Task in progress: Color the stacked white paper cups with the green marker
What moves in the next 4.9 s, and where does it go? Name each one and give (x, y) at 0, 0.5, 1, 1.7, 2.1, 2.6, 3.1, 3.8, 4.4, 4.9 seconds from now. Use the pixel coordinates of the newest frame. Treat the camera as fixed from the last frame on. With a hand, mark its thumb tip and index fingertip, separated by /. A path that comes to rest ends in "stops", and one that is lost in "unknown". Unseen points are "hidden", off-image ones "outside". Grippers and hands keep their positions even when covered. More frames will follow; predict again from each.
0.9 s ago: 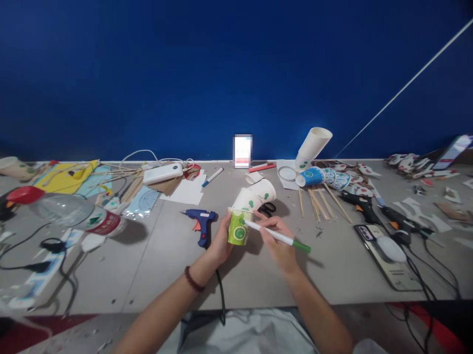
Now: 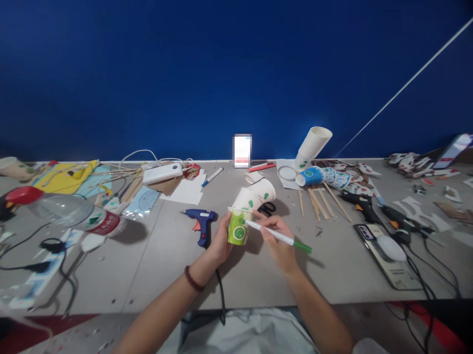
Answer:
white marker with green cap: (278, 235) (278, 236) (278, 234) (278, 235) (279, 234) (279, 237) (279, 235) (293, 232) (277, 225) (275, 224)
right hand: (260, 227)/(262, 229) (260, 227)/(261, 230) (260, 225)/(262, 226) (260, 226)/(262, 230) (262, 225)/(263, 228) (261, 228)/(263, 232) (261, 226)/(262, 229) (273, 222)/(271, 220) (257, 222)/(257, 220) (256, 220)/(256, 217)

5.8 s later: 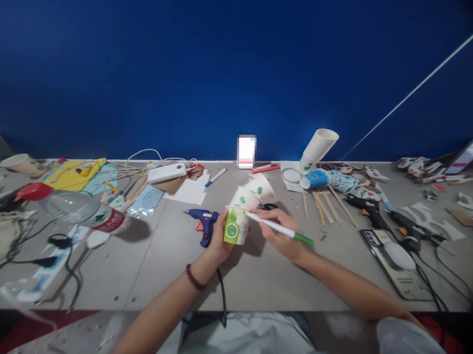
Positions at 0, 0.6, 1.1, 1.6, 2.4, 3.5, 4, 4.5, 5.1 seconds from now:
white marker with green cap: (279, 228) (277, 233) (276, 238) (276, 237) (277, 231) (278, 233) (278, 233) (275, 239) (277, 233)
right hand: (259, 223)/(259, 219) (259, 228)/(257, 229) (257, 235)/(256, 235) (257, 233)/(257, 233) (259, 224)/(259, 222) (259, 227)/(258, 225) (259, 227)/(259, 226) (256, 235)/(255, 234) (259, 228)/(258, 225)

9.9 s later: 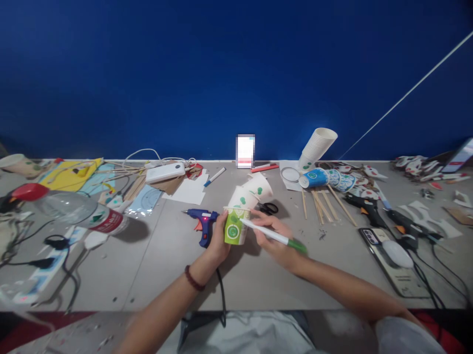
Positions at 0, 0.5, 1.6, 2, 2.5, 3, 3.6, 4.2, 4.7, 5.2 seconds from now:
white marker with green cap: (273, 234) (274, 234) (277, 235) (280, 235) (279, 230) (279, 222) (278, 221) (278, 222) stops
left hand: (228, 208)/(236, 209) (228, 209)/(236, 210) (228, 209)/(237, 210) (228, 210)/(240, 213) (228, 206)/(245, 213) (234, 207)/(251, 216) stops
right hand: (255, 229)/(254, 227) (256, 228)/(254, 226) (258, 229)/(258, 229) (260, 231)/(261, 231) (259, 226)/(259, 224) (262, 216)/(261, 215) (261, 216)/(262, 215) (259, 219)/(261, 219) (258, 221)/(262, 222) (257, 223)/(261, 225)

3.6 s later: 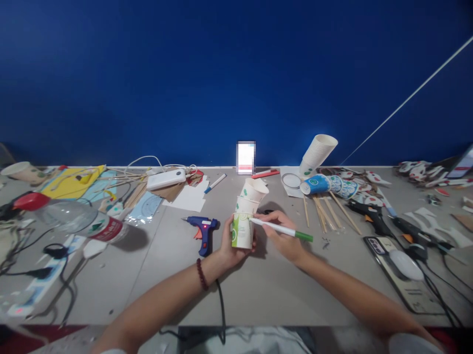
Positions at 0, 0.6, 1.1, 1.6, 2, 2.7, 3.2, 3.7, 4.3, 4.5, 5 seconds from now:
right hand: (262, 224)/(263, 223) (260, 227)/(263, 227) (260, 229)/(263, 231) (259, 231)/(263, 233) (258, 233)/(262, 235) (258, 234)/(261, 235) (257, 237)/(260, 237) (256, 239)/(261, 240) (256, 241)/(259, 242) (259, 230)/(262, 231) (261, 225)/(262, 224)

